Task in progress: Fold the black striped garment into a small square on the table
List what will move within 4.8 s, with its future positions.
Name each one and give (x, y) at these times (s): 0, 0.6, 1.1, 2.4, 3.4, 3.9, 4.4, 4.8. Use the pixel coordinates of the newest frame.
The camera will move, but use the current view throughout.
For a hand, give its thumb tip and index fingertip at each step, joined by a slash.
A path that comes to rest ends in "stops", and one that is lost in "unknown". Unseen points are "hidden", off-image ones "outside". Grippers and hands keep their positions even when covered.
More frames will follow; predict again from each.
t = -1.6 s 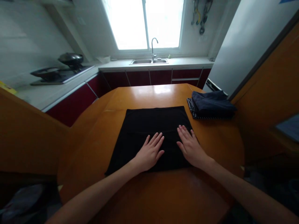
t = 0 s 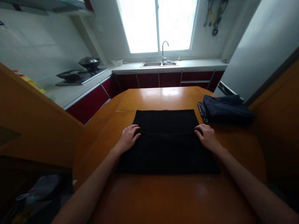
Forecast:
black garment: (167, 140) (167, 140) (166, 141) (167, 152) (167, 156) (168, 153) stops
left hand: (140, 133)/(141, 130) (150, 150)/(151, 136) (142, 111)/(140, 110) (117, 159)/(122, 158) (115, 170)/(123, 164) (170, 146)/(171, 135) (151, 148)/(148, 136) (132, 149)/(129, 139)
right hand: (196, 131)/(195, 130) (187, 152)/(185, 138) (189, 111)/(190, 109) (216, 160)/(209, 159) (218, 172)/(208, 166) (170, 142)/(168, 132) (188, 142)/(192, 132) (200, 142)/(203, 133)

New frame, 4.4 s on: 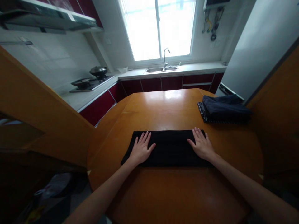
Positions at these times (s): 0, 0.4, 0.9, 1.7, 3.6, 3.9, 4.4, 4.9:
black garment: (170, 148) (169, 148) (170, 149) (169, 148) (168, 147) (170, 146) (172, 146) (180, 146)
left hand: (155, 144)/(151, 133) (137, 145)/(134, 137) (173, 143)/(173, 133) (172, 144)/(172, 134) (178, 152)/(178, 139) (170, 142)/(169, 132) (171, 141)/(171, 131) (181, 141)/(179, 131)
right hand: (189, 139)/(193, 130) (200, 139)/(203, 130) (174, 141)/(172, 132) (174, 143)/(172, 133) (200, 140)/(201, 138) (201, 135)/(201, 132) (196, 125)/(198, 123) (190, 119)/(192, 118)

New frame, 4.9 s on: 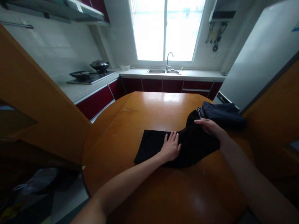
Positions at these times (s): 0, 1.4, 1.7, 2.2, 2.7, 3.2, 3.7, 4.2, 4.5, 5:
black garment: (180, 147) (159, 149) (160, 151) (160, 150) (159, 148) stops
left hand: (180, 143)/(178, 133) (145, 142)/(146, 132) (157, 136)/(159, 128) (158, 140)/(155, 130) (158, 140)/(156, 131) (158, 168)/(167, 153) (152, 168)/(161, 162) (163, 141)/(163, 131) (149, 136)/(145, 128) (146, 138)/(140, 130)
right hand: (192, 122)/(195, 121) (165, 131)/(166, 132) (165, 131)/(166, 132) (168, 128)/(169, 131) (170, 159)/(165, 147) (179, 166)/(167, 154) (182, 170)/(169, 163) (167, 138)/(165, 130) (177, 135)/(177, 128) (172, 142)/(176, 144)

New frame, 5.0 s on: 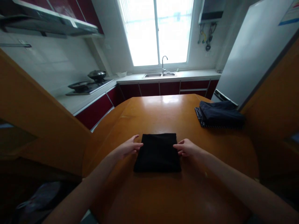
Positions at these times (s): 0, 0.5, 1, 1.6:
black garment: (158, 152) (157, 151) (189, 126) (225, 104)
left hand: (145, 144)/(139, 136) (147, 147)/(147, 135) (175, 125)/(175, 109) (213, 102)/(207, 91)
right hand: (172, 146)/(175, 147) (169, 140)/(171, 143) (208, 122)/(206, 123) (238, 96)/(237, 98)

